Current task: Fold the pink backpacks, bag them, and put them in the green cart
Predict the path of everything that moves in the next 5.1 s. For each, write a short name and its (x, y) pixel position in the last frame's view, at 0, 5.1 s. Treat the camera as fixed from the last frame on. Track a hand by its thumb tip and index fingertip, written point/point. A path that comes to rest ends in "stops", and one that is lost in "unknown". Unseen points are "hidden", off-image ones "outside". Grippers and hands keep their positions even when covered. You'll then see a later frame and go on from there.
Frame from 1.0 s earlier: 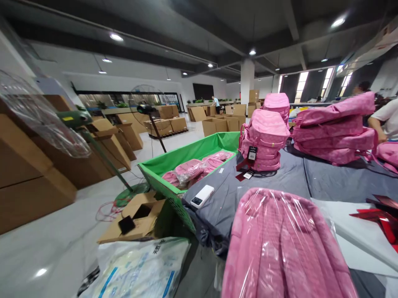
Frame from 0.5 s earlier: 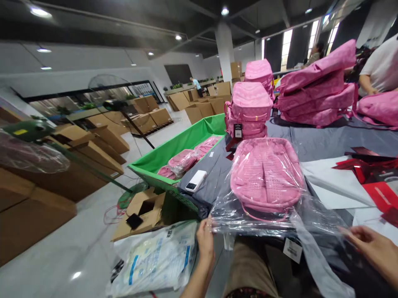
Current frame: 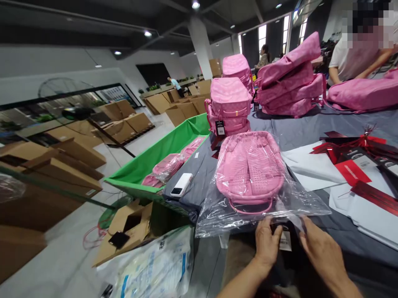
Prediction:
left hand: (281, 226)/(277, 218) (203, 233)/(210, 227)

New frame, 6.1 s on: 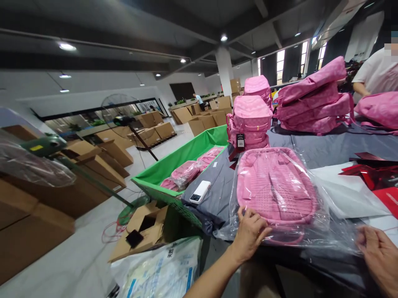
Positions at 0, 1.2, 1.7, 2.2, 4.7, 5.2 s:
left hand: (273, 231)/(266, 228) (271, 213)/(260, 221) (272, 214)/(259, 221) (267, 214)/(264, 220) (246, 212)/(245, 212) (246, 212)/(245, 212)

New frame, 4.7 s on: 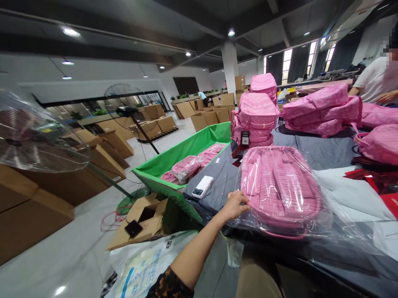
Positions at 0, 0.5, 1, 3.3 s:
pink backpack in clear plastic bag: (280, 186) (281, 187) (274, 186) (191, 132)
left hand: (249, 208)/(248, 209) (249, 209)/(249, 208) (252, 208)/(250, 208) (243, 191)/(242, 195)

